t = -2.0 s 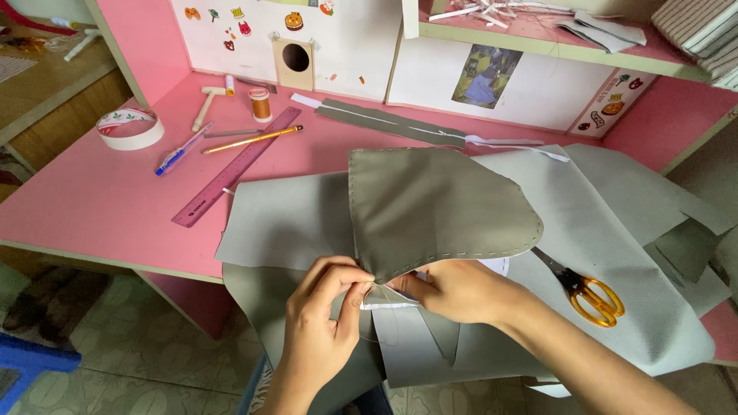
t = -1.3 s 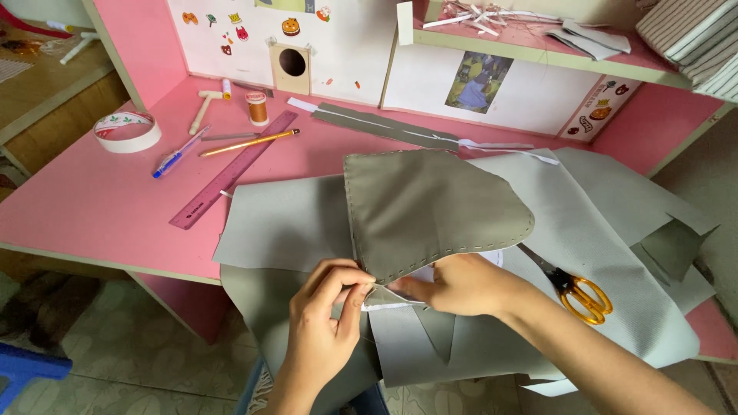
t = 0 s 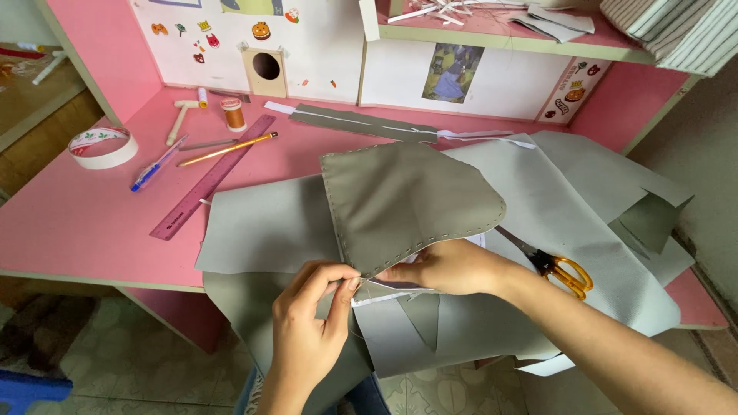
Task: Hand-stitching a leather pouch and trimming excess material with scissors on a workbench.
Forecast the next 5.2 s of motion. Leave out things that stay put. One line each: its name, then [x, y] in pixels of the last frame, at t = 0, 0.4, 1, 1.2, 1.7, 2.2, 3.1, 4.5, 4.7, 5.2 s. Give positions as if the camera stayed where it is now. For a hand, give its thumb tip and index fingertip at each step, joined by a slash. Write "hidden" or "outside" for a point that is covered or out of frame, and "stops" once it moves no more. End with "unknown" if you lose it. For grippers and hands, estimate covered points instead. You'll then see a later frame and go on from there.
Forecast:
olive leather pouch with white lining: [404, 212] [423, 205] [399, 202] [379, 206] [340, 220] [348, 237] [265, 247] [287, 248] [273, 258] [263, 256]
orange-handled scissors: [545, 263] [545, 263] [550, 265] [557, 263] [500, 377] [417, 389] [416, 410] outside outside [401, 413]
sewing needle with thread: hidden hidden [370, 288] hidden hidden hidden hidden [397, 337] [390, 334] [372, 326]
left hand: [348, 279]/[355, 278] [435, 265]/[394, 178] [321, 253]/[309, 218] [308, 304]/[314, 324] [299, 311]/[259, 298] [309, 329]/[289, 324] [311, 331]/[304, 316] [309, 344]/[313, 324] [307, 342]/[312, 318] [303, 343]/[325, 324]
right hand: [380, 272]/[371, 271] [447, 223]/[424, 207] [566, 285]/[560, 252] [564, 278]/[579, 289] [524, 413]/[486, 359] outside/[467, 413] outside outside/[425, 414] outside/[418, 412] outside/[415, 406]

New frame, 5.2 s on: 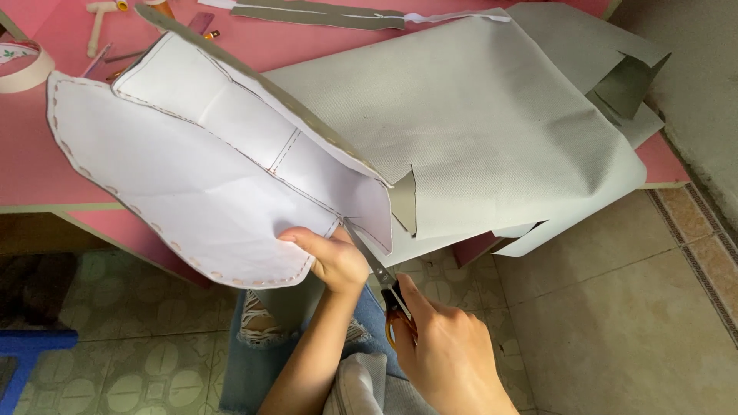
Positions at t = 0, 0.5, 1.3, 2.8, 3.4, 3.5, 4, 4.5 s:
olive leather pouch with white lining: [225, 156] [221, 161] [229, 135] [250, 168] [244, 163] [249, 152] [231, 100] [327, 41]
orange-handled scissors: [390, 292] [383, 295] [394, 294] [409, 275] [413, 270] [412, 268] [514, 250] [533, 133]
sewing needle with thread: [353, 218] [362, 209] [379, 193] hidden [379, 180] [381, 179] [346, 179] hidden
left hand: [283, 234]/[307, 226] [276, 234]/[291, 179] [288, 208]/[283, 189] [351, 195]/[319, 181] [357, 196]/[343, 187] [360, 195]/[348, 197] [312, 181]/[301, 202] [335, 162]/[304, 111]
right hand: [403, 319]/[401, 279] [393, 323]/[393, 280] [384, 306]/[375, 282] [398, 290]/[388, 265] [412, 284]/[389, 271] [410, 288]/[397, 271] [521, 280]/[514, 240] [564, 70]/[539, 59]

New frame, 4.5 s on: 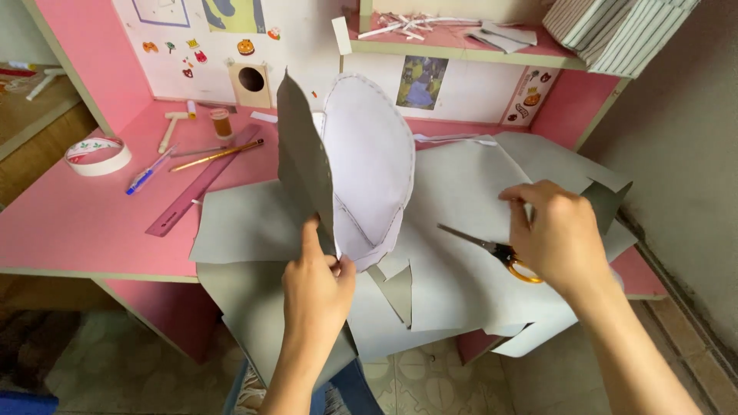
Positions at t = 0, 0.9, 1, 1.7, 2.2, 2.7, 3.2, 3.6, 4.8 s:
olive leather pouch with white lining: [344, 173] [415, 220] [416, 221] [418, 223] [414, 222] [423, 220] [423, 220] [423, 220] [420, 228]
sewing needle with thread: hidden hidden hidden hidden [529, 276] [564, 251] [454, 287] [450, 286] [507, 274]
left hand: [339, 261]/[320, 219] [381, 304]/[371, 232] [387, 303]/[380, 241] [393, 283]/[366, 239] [392, 282]/[370, 243] [395, 285]/[383, 241] [441, 281]/[443, 289] [432, 281]/[439, 295] [409, 286]/[399, 256]
right hand: [521, 208]/[502, 197] [368, 261]/[366, 270] [375, 263]/[371, 267] [542, 231]/[544, 230] [564, 250]/[565, 247] [539, 260]/[555, 268] [471, 293]/[487, 295] [480, 283]/[492, 287] [499, 278]/[495, 283]

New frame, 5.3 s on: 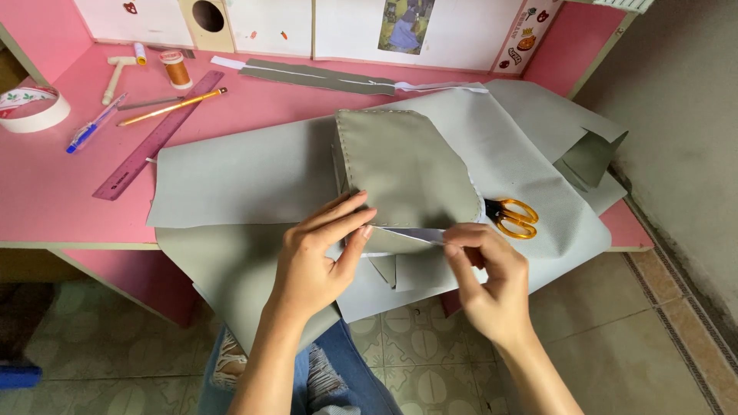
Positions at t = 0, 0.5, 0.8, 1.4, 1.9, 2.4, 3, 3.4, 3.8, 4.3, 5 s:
olive leather pouch with white lining: [404, 179] [409, 176] [406, 178] [390, 164] [360, 159] [336, 147] [343, 161] [349, 178] [354, 185] [351, 187] [394, 185]
left hand: [368, 227]/[377, 214] [358, 225]/[364, 215] [347, 226]/[361, 210] [350, 229]/[333, 236] [278, 220]/[270, 203] [238, 216]/[243, 199] [238, 209]/[238, 196] [236, 209]/[234, 192] [238, 209]/[236, 192] [243, 208]/[245, 191] [345, 224]/[326, 208]
right hand: [449, 243]/[442, 243] [423, 234]/[417, 234] [428, 225]/[419, 219] [355, 211]/[344, 218] [325, 193]/[305, 196] [267, 177]/[260, 182] [276, 201]/[267, 191] [274, 203]/[259, 202] [280, 201]/[264, 198] [276, 194]/[264, 196] [352, 219]/[348, 221]

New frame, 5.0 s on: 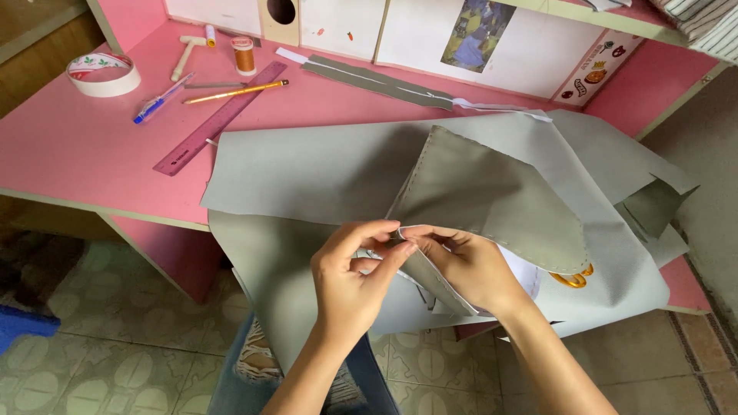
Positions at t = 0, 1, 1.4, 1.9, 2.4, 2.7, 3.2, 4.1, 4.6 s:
olive leather pouch with white lining: [479, 213] [490, 215] [494, 219] [501, 196] [504, 199] stops
sewing needle with thread: hidden hidden hidden [334, 212] [457, 269] [524, 300] [493, 268] [447, 243] [449, 237]
left hand: [411, 242]/[395, 223] [418, 274]/[385, 218] [431, 268]/[436, 278] [338, 226]/[349, 230] [379, 265]/[398, 257] [458, 303]/[450, 265] [455, 278]/[453, 248] [446, 235]/[448, 228] [445, 235]/[452, 235]
right hand: [413, 236]/[405, 236] [472, 272]/[473, 291] [480, 264]/[488, 294] [497, 222]/[495, 209] [500, 241]/[488, 241] [543, 304]/[525, 301] [499, 275]/[489, 279] [449, 253]/[438, 250] [454, 249]/[438, 245]

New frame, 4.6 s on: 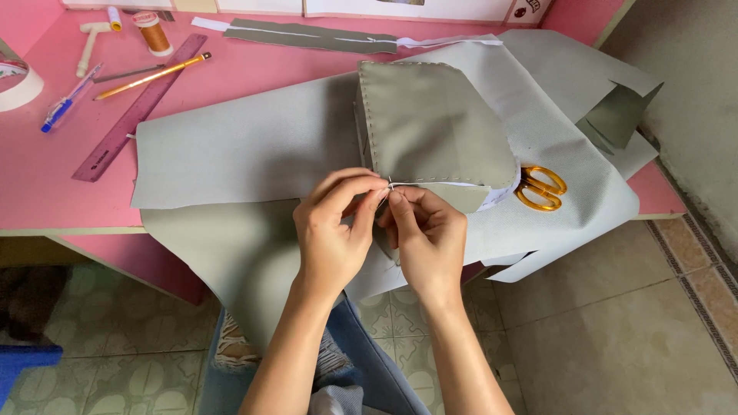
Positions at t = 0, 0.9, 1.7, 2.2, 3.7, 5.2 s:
olive leather pouch with white lining: [435, 136] [401, 129] [409, 132] [410, 134] [401, 122] [413, 125]
sewing needle with thread: [390, 187] hidden [558, 52] [466, 100] [384, 184] [380, 186]
left hand: [380, 185]/[386, 184] [369, 193]/[377, 190] [363, 197]/[368, 199] [381, 201]/[378, 188] [373, 194]/[376, 189] [364, 197]/[374, 198]
right hand: [397, 199]/[380, 197] [396, 183]/[395, 167] [570, 61]/[562, 65] [480, 113]/[476, 86] [387, 176]/[380, 171] [389, 168]/[381, 169]

